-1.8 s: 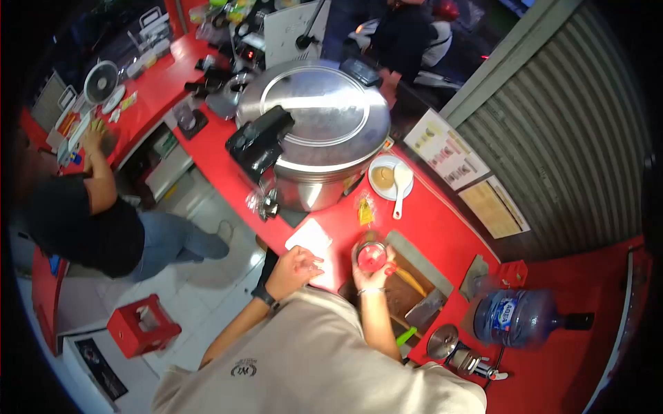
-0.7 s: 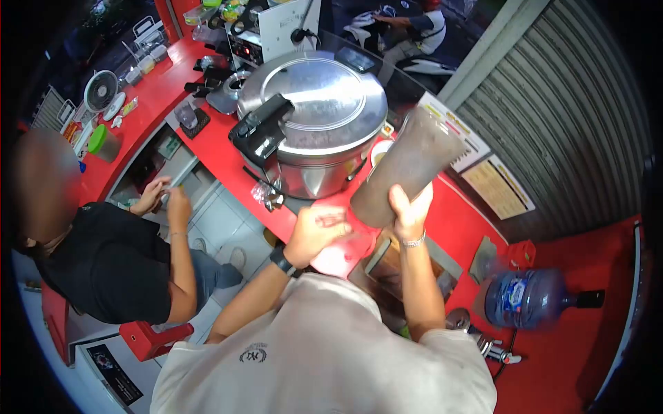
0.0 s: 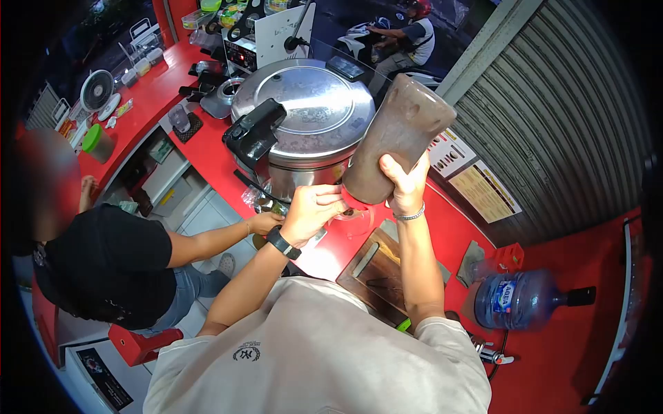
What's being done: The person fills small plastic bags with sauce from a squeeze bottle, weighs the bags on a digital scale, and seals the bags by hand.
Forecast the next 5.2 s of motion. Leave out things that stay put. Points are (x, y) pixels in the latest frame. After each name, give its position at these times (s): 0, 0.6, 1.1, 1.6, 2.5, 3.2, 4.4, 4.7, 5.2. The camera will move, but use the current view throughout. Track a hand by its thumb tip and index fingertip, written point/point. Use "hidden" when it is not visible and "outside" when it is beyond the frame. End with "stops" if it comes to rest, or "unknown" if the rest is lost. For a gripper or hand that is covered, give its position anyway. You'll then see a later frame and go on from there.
squeeze bottle of brown sauce with red cap: (397, 142) (398, 140) (398, 140) (364, 198) (364, 224) stops
small clear plastic zip bag: (348, 213) (350, 212) (351, 212) (325, 215) (324, 234) (319, 224) (308, 232) stops
left hand: (346, 203)/(347, 188) (346, 202)/(349, 189) (345, 204)/(350, 191) (318, 204)/(323, 201) (321, 216)/(329, 218) (304, 226)/(312, 223) (253, 299)/(252, 301) (251, 295)/(251, 297) (251, 293)/(251, 295)
right hand: (382, 159)/(397, 128) (384, 155)/(396, 126) (383, 156)/(395, 126) (388, 183)/(368, 182) (338, 222)/(341, 216) (333, 215)/(333, 214) (320, 221)/(324, 214) (319, 222)/(322, 218) (319, 225)/(319, 221)

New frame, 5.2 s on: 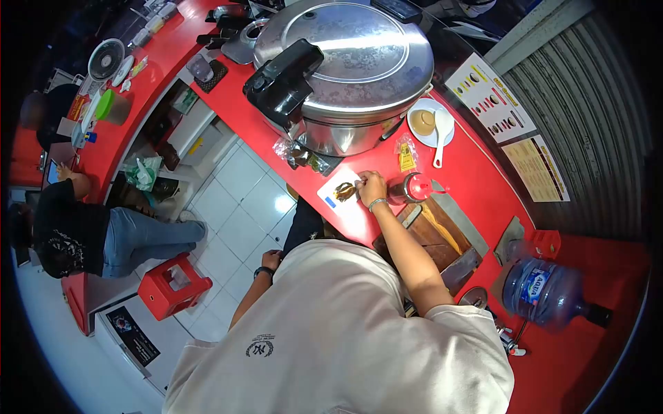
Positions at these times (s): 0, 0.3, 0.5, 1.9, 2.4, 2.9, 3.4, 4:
squeeze bottle of brown sauce with red cap: (410, 189) (410, 189) (410, 189) (410, 189) (410, 189) (430, 185) (488, 161) (487, 139)
small clear plastic zip bag: (347, 190) (347, 190) (346, 190) (360, 197) (364, 194) (372, 210) (393, 217) (395, 206)
left hand: (281, 250)/(281, 251) (281, 237)/(280, 236) (305, 220)/(294, 208) (365, 202)/(366, 184) (363, 197)/(363, 195) (368, 216)/(365, 212) (395, 214)/(390, 210) (395, 196)/(398, 205)
right hand: (359, 182)/(360, 177) (359, 181)/(360, 179) (353, 187)/(354, 185) (372, 198)/(374, 193) (418, 207)/(394, 210) (451, 185)/(434, 170) (469, 198)/(493, 147) (467, 168)/(489, 121)

